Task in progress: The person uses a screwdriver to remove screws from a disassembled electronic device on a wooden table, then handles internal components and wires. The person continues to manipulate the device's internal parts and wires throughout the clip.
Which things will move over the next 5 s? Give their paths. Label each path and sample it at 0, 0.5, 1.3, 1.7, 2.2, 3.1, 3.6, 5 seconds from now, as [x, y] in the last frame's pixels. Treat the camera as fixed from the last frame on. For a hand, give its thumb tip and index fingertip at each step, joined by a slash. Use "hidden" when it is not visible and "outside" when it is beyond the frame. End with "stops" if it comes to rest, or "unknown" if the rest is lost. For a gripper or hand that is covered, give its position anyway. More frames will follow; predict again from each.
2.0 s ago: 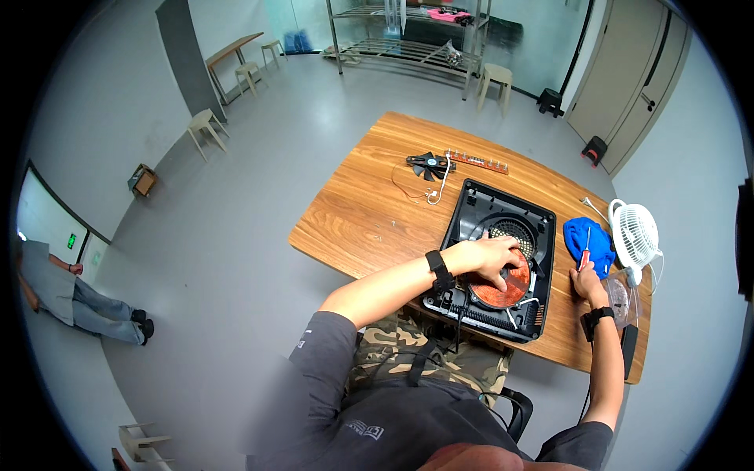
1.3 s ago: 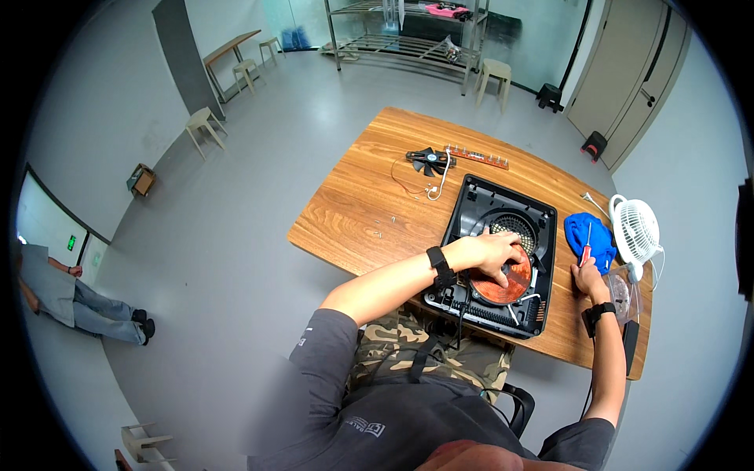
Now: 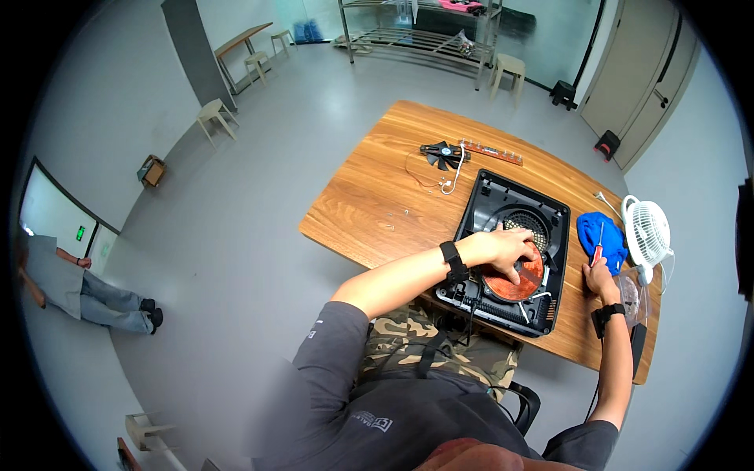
black cooling fan with wire: [443, 154] [443, 154] [443, 154] [443, 154] [443, 154] [446, 156] [441, 154] [543, 206]
left hand: [512, 287]/[533, 260] [512, 286]/[533, 260] [520, 282]/[540, 256] [515, 273]/[530, 251] [514, 256]/[524, 238] [423, 158]/[432, 145] [422, 158]/[427, 149] [511, 201]/[519, 188]
right hand: [584, 265]/[599, 264] [584, 266]/[599, 263] [587, 271]/[602, 267] [583, 266]/[599, 265] [582, 266]/[597, 264] [585, 279]/[598, 272] [598, 249]/[616, 258] [565, 233]/[574, 209]

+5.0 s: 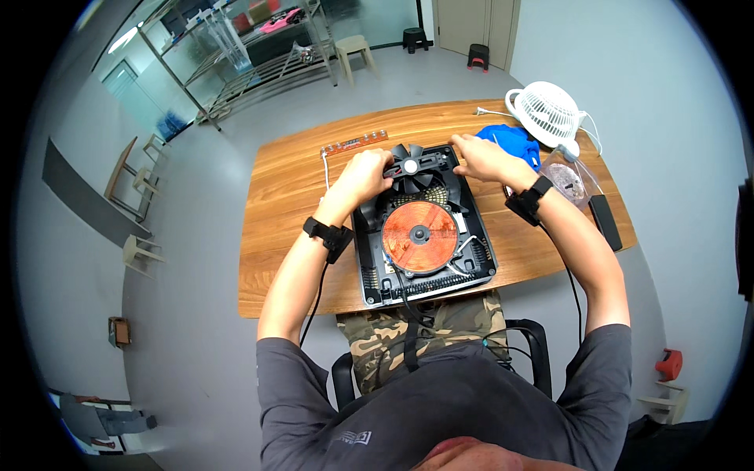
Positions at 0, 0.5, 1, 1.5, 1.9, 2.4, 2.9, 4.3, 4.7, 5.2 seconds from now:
black cooling fan with wire: [411, 167] [419, 176] [420, 189] [420, 190] [420, 192] [421, 191] [422, 193] [413, 197] [420, 179] [420, 179]
left hand: [387, 179]/[388, 162] [399, 193]/[398, 177] [397, 201]/[402, 186] [391, 204]/[401, 189] [378, 207]/[384, 189] [382, 207]/[387, 187] [391, 209]/[390, 193] [346, 219]/[348, 215] [362, 243]/[363, 237] [369, 256]/[369, 251]
right hand: [458, 170]/[453, 143] [450, 176]/[446, 161] [454, 191]/[450, 180] [454, 191]/[449, 181] [454, 190]/[451, 183] [455, 189]/[453, 184] [457, 190]/[453, 184] [393, 198]/[386, 191] [386, 212]/[380, 210] [380, 222]/[374, 225]

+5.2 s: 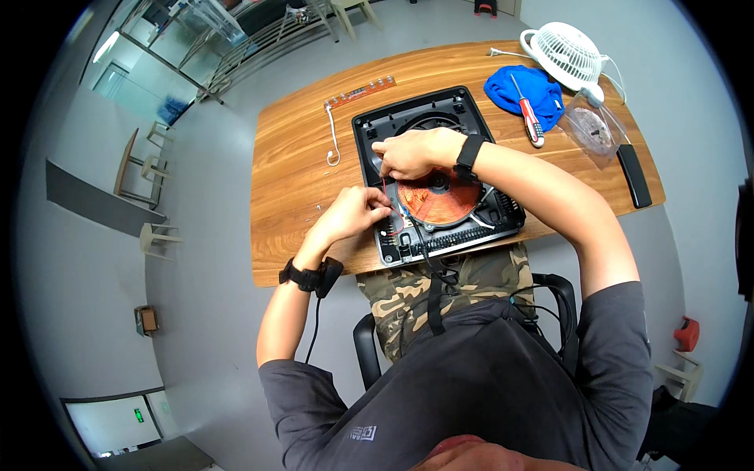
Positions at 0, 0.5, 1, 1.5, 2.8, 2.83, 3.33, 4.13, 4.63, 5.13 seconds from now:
left hand: [385, 210]/[385, 205] [386, 218]/[391, 210] [387, 234]/[393, 222] [389, 230]/[387, 224] [389, 211]/[387, 206] [389, 212]/[388, 206] [390, 215]/[387, 211] [394, 218]/[397, 210] [399, 215]/[398, 209] [387, 199]/[384, 191]

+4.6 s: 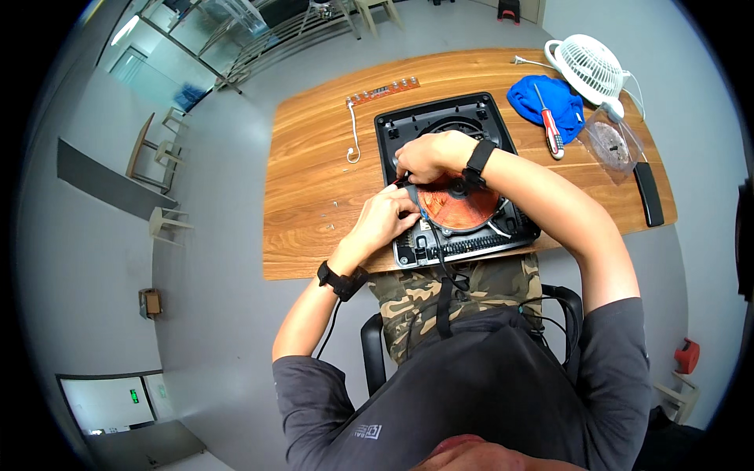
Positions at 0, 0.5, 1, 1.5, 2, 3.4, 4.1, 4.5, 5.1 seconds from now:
left hand: [416, 217]/[415, 211] [405, 200]/[402, 192] [398, 193]/[392, 191] [402, 197]/[398, 189] [403, 191]/[396, 189] [400, 186]/[393, 187] [399, 186]/[390, 191] [402, 185]/[394, 187] [411, 194]/[403, 189]

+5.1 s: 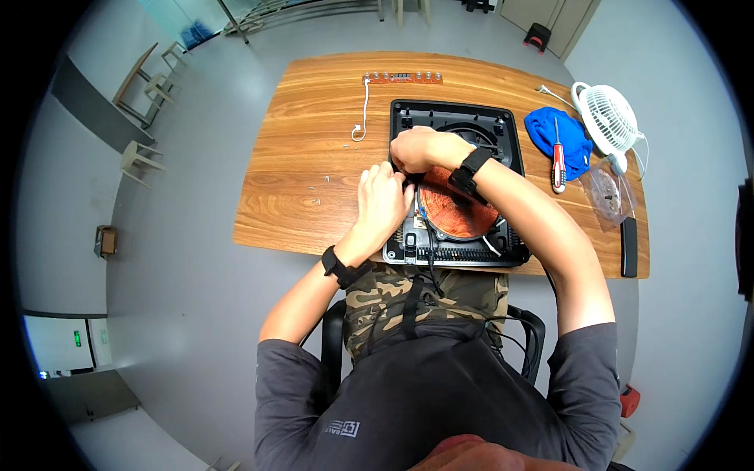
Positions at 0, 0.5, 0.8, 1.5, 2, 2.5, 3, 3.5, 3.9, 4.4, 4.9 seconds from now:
red and white screwdriver: [558, 155] [558, 155] [558, 155] [558, 161] [556, 153] [567, 138] [553, 103] [537, 109] [535, 112] [506, 111] [507, 110]
left hand: [409, 188]/[402, 180] [407, 194]/[402, 193] [409, 194]/[403, 191] [325, 177]/[327, 171] [324, 176]/[326, 172] [321, 176]/[324, 168] [322, 175]/[322, 168] [339, 145]/[342, 138] [308, 161]/[313, 153] [313, 200]/[312, 192] [317, 199]/[314, 194]
right hand: [406, 172]/[407, 164] [410, 171]/[406, 169] [412, 170]/[410, 163] [544, 148]/[555, 143] [548, 170]/[564, 152] [562, 147]/[572, 144] [560, 114]/[563, 115] [548, 122]/[554, 118] [545, 123]/[552, 118] [521, 119]/[528, 111] [522, 120]/[529, 111]

